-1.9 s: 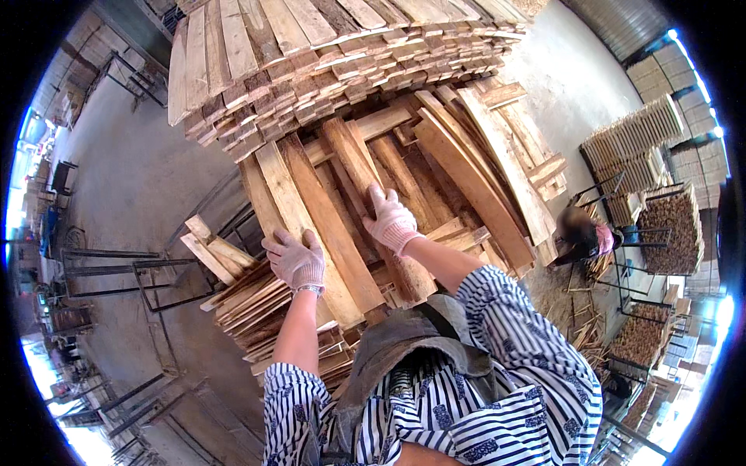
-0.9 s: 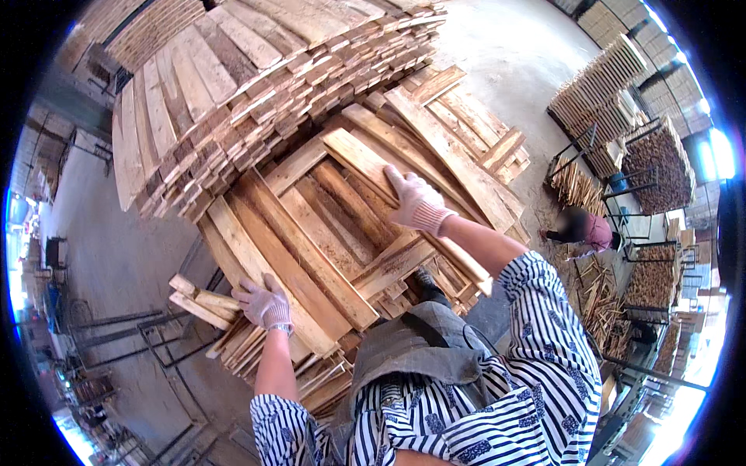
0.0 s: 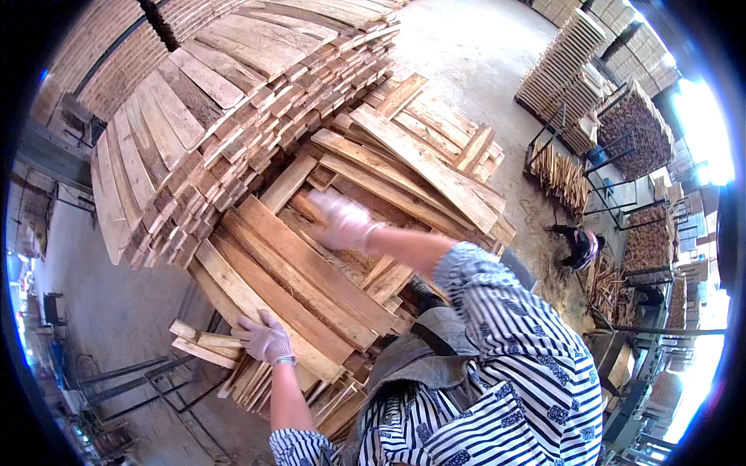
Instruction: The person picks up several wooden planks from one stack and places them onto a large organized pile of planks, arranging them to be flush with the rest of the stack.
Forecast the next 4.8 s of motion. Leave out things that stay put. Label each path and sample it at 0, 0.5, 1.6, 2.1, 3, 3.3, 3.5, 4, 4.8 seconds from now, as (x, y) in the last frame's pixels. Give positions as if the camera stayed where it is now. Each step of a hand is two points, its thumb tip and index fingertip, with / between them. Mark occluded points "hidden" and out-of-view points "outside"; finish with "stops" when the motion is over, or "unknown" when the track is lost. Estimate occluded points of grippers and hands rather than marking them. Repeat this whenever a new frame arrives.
pale wide plank: (429, 165) (419, 149) (332, 240) (325, 248) stops
long knotted tan plank: hidden (400, 178) (400, 178) (407, 173) (364, 240) (358, 244) (347, 238) (338, 229) (338, 229)
long grayish bark-edged plank: hidden hidden (429, 166) (429, 166) (429, 166) (429, 166) (429, 166) (429, 166) (384, 213)
right hand: (321, 221)/(319, 186) (428, 169)/(422, 129) (326, 253)/(329, 220) (407, 191)/(398, 161) (354, 224)/(358, 200) (432, 281)/(437, 265) (411, 281)/(413, 289) (422, 242)/(431, 214) (357, 212)/(360, 193)

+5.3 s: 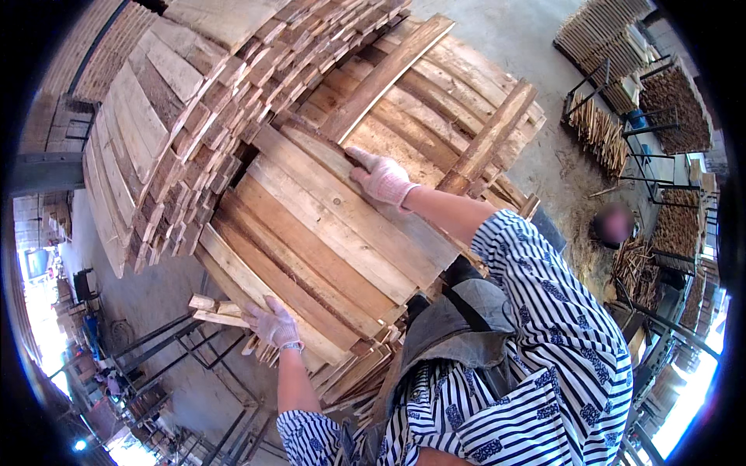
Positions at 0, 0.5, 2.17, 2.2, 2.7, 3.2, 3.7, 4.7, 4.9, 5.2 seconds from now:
long grayish bark-edged plank: (371, 190) (370, 188) (351, 150) stops
left hand: (267, 295)/(243, 303) (267, 297)/(241, 304) (289, 241)/(260, 258) (290, 241)/(260, 258) (285, 238)/(254, 255) (290, 242)/(260, 259) (286, 244)/(258, 260) (290, 237)/(260, 254) stops
right hand: (354, 172)/(352, 147) (407, 240)/(402, 213) (281, 108)/(283, 105) (284, 111)/(284, 107) (278, 93)/(277, 97) (294, 94)/(303, 98) (272, 129)/(263, 119) (270, 110)/(284, 103) (272, 109)/(291, 107) (317, 119)/(332, 105)

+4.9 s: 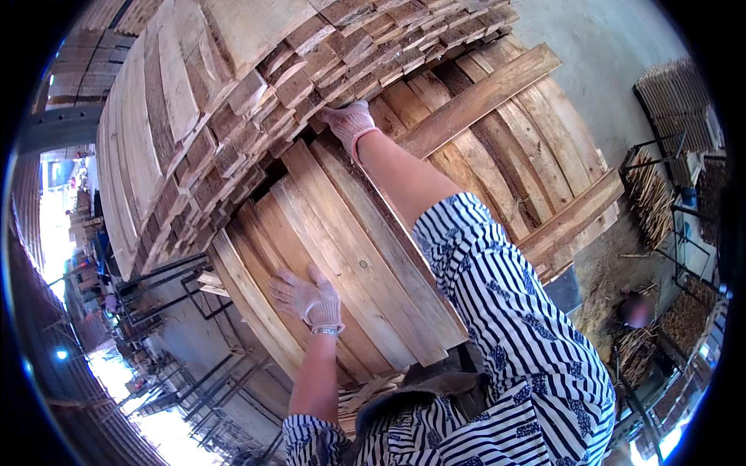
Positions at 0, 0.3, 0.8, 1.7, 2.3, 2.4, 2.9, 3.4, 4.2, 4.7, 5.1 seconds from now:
long grayish bark-edged plank: (394, 236) (394, 236) (478, 224) (472, 160) stops
left hand: (309, 264)/(276, 270) (313, 264)/(278, 270) (311, 257)/(278, 263) (310, 260)/(276, 268) (316, 257)/(282, 264) (319, 258)/(283, 264) (321, 252)/(285, 258) (325, 254)/(288, 257) (323, 254)/(292, 252) stops
right hand: (318, 108)/(343, 105) (367, 149)/(391, 127) (465, 213)/(479, 179) (317, 110)/(321, 122) (328, 134)/(349, 102) (334, 126)/(347, 108) (349, 118)/(353, 88) (360, 113)/(368, 92) (339, 127)/(369, 112) (352, 122)/(373, 102) (343, 134)/(367, 96)

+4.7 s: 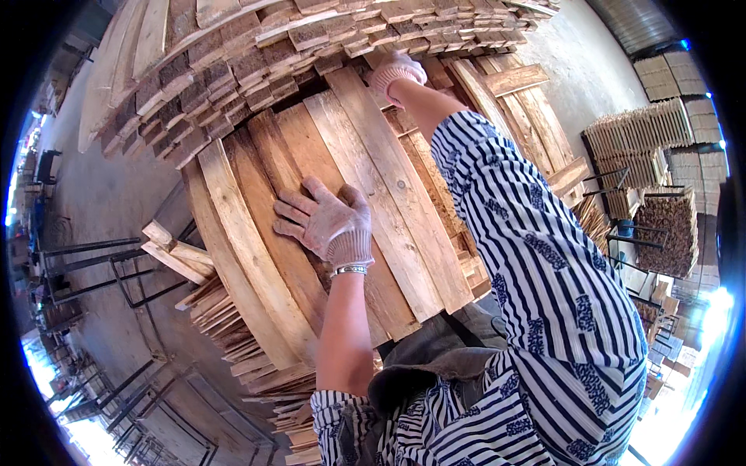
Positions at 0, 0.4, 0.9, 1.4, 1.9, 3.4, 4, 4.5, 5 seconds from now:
long grayish bark-edged plank: (488, 114) (488, 114) (488, 114) (488, 114) (488, 114) (488, 114) (488, 114) (488, 114) (478, 160)
short wooden slat: (394, 84) (391, 86) (404, 111) (390, 88) (393, 91) (413, 117) stops
left hand: (340, 188)/(300, 180) (342, 192)/(301, 185) (339, 189)/(299, 182) (337, 191)/(298, 186) (341, 195)/(303, 185) (331, 189)/(292, 180) (318, 200)/(284, 188) (317, 200)/(281, 189) (324, 192)/(289, 185)
right hand: (377, 80)/(396, 70) (369, 85)/(398, 61) (394, 103)/(409, 81) (378, 86)/(380, 75) (369, 77)/(379, 70) (398, 118)/(417, 104) (428, 129)/(413, 98) (451, 128)/(455, 83) (451, 144)/(467, 112)

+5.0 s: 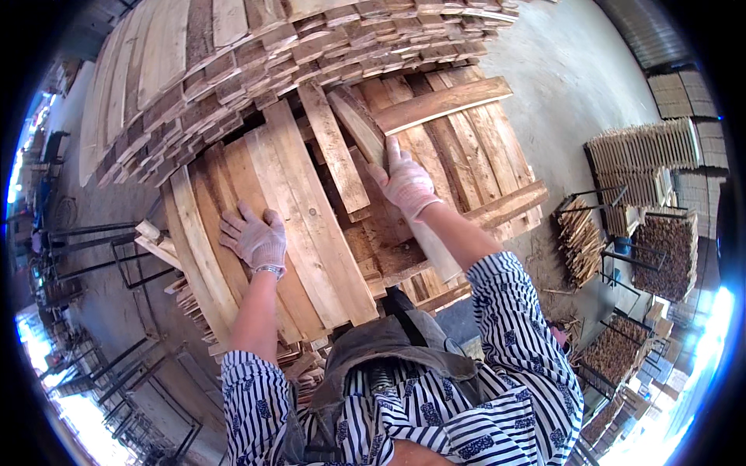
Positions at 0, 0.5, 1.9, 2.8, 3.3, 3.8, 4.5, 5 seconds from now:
long grayish bark-edged plank: (399, 186) (373, 191) (382, 205) (377, 177) (373, 183) (370, 190) stops
bundle of mixed wooden planks: hidden hidden hidden hidden (209, 283) (209, 283) (209, 283) (228, 251)
left hand: (265, 211)/(238, 204) (268, 212)/(241, 205) (217, 284)/(211, 277) (219, 254)/(202, 260) (280, 306)/(246, 300) (297, 368)/(295, 361) (352, 382)/(354, 382) (352, 367)/(358, 363)
right hand: (376, 169)/(401, 135) (359, 170)/(387, 140) (384, 237)/(403, 204) (388, 227)/(409, 195) (361, 251)/(361, 223) (283, 369)/(288, 365) (217, 249)/(234, 240) (260, 202)/(246, 207)

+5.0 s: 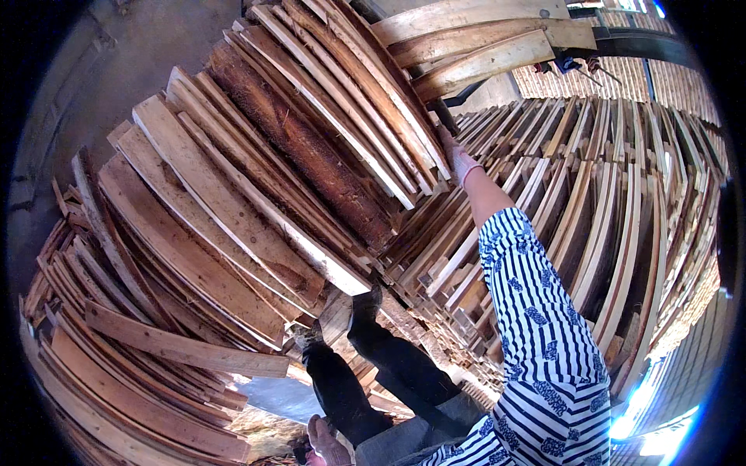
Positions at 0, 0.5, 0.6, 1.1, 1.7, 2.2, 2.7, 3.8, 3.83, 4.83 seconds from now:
bundle of mixed wooden planks: (350, 99) (334, 124) (318, 127) (299, 127) (296, 310) (325, 368) hidden (668, 261) (667, 261) (636, 251)
left hand: (322, 424)/(318, 416) (298, 321)/(261, 301) (298, 220)/(229, 209) (311, 159)/(230, 161) (268, 359)/(255, 326) (317, 439)/(295, 398) unknown
right hand: (443, 158)/(433, 135) (418, 195)/(403, 188) (381, 196)/(375, 192) (337, 104)/(358, 113) (370, 314)/(321, 300) (386, 418)/(376, 338) unknown

